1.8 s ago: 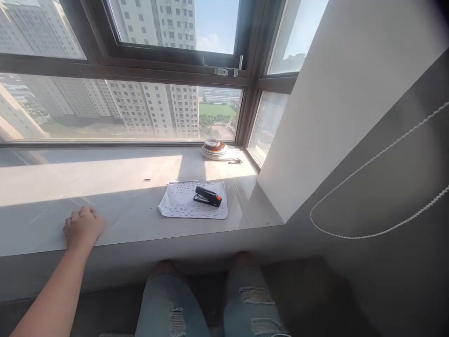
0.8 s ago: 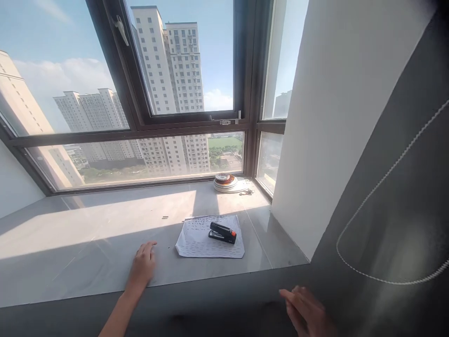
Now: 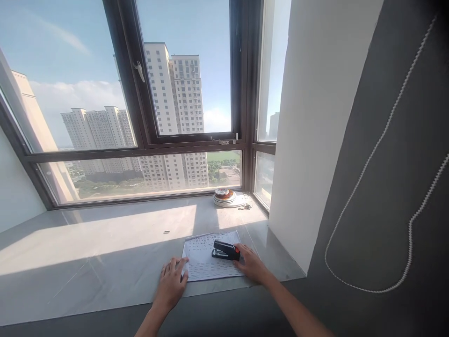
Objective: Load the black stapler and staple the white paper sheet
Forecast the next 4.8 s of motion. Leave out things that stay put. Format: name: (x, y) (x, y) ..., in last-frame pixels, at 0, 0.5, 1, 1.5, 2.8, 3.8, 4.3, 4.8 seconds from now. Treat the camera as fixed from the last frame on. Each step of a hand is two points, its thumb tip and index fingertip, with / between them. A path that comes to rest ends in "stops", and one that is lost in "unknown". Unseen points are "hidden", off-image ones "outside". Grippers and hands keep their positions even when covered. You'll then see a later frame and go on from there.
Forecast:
left hand: (185, 271)/(188, 261) (178, 269)/(182, 263) (179, 267)/(181, 264) (165, 245)/(168, 240) (191, 252)/(196, 244) (202, 254)/(203, 246) (199, 251)/(201, 244) (200, 254)/(204, 248)

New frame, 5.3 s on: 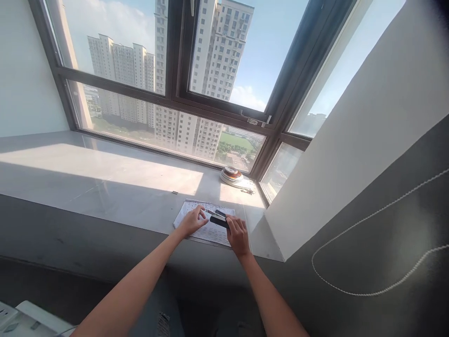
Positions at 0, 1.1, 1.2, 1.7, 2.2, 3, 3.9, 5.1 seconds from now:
left hand: (208, 220)/(206, 211) (208, 215)/(205, 211) (207, 215)/(204, 212) (206, 213)/(203, 212) (210, 222)/(204, 217) (211, 227)/(206, 222) (211, 221)/(206, 220) (194, 200)/(196, 207)
right hand: (230, 226)/(222, 219) (225, 228)/(219, 226) (227, 227)/(220, 224) (225, 222)/(227, 216) (223, 221)/(226, 214) (214, 231)/(214, 225) (256, 217)/(255, 218) (256, 220)/(258, 218)

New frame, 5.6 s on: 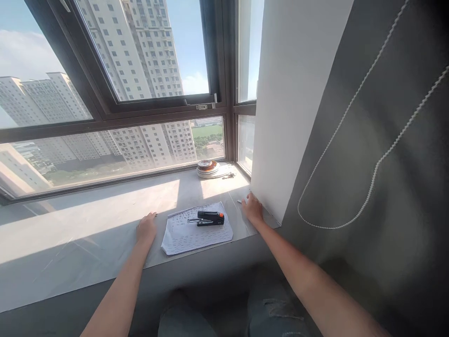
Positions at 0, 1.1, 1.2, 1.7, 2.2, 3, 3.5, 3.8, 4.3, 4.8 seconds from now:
left hand: (153, 222)/(157, 215) (191, 218)/(195, 215) (192, 218)/(195, 215) (196, 220)/(196, 217) stops

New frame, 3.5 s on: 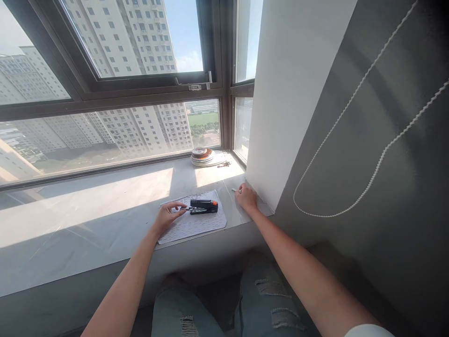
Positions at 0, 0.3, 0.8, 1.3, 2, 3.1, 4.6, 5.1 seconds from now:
right hand: (239, 191)/(239, 191) (238, 191)/(239, 191) (238, 191)/(239, 191) (239, 192)/(238, 191) (239, 193)/(238, 193) (239, 193)/(238, 194) (194, 208)/(193, 202) (194, 209)/(193, 203)

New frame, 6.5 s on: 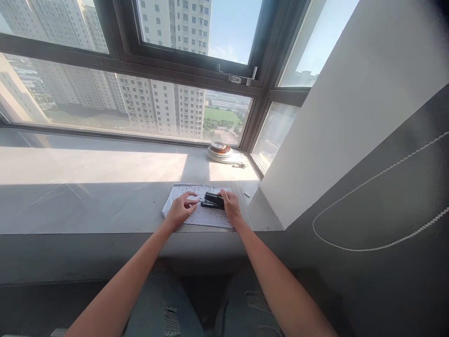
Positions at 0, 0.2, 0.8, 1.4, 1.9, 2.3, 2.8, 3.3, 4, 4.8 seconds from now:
black stapler with orange button: (213, 201) (211, 201) (226, 192) (245, 202) (236, 206) (228, 206) (229, 206) (228, 207) (233, 206) (214, 198)
left hand: (199, 206)/(198, 198) (200, 208)/(200, 197) (197, 206)/(201, 203) (210, 215)/(212, 204) (211, 215)/(212, 204) (211, 215)/(212, 205) (210, 215)/(212, 205) (210, 215)/(212, 205) (209, 214)/(209, 204) (205, 211)/(204, 207)
right hand: (222, 189)/(216, 200) (210, 200)/(211, 199) (225, 191)/(227, 188) (241, 202)/(243, 196) (227, 203)/(230, 208) (226, 196)/(231, 210) (228, 199)/(230, 209) (225, 198)/(229, 209) (228, 204)/(231, 205) (214, 203)/(218, 201)

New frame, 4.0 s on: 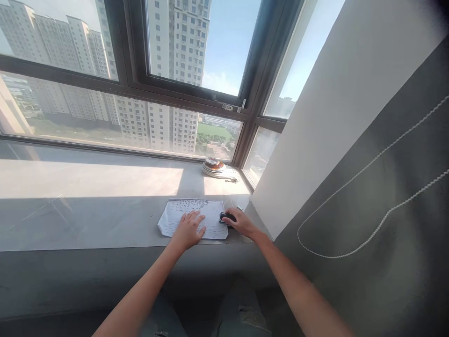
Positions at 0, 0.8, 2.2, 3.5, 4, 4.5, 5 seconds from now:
black stapler with orange button: (227, 219) (211, 211) (233, 213) (199, 214) stops
white handwritten paper sheet: (194, 219) (187, 217) (177, 217) stops
small strip of metal staples: (240, 208) (240, 208) (240, 208) hidden (148, 189) stops
left hand: (204, 227)/(205, 217) (201, 224)/(200, 220) (185, 215)/(185, 215) unknown
right hand: (223, 217)/(225, 217) (210, 216)/(213, 214) (229, 215)/(229, 214) (160, 199)/(161, 192) (146, 199)/(152, 187) (197, 201)/(200, 192) (207, 201)/(203, 202)

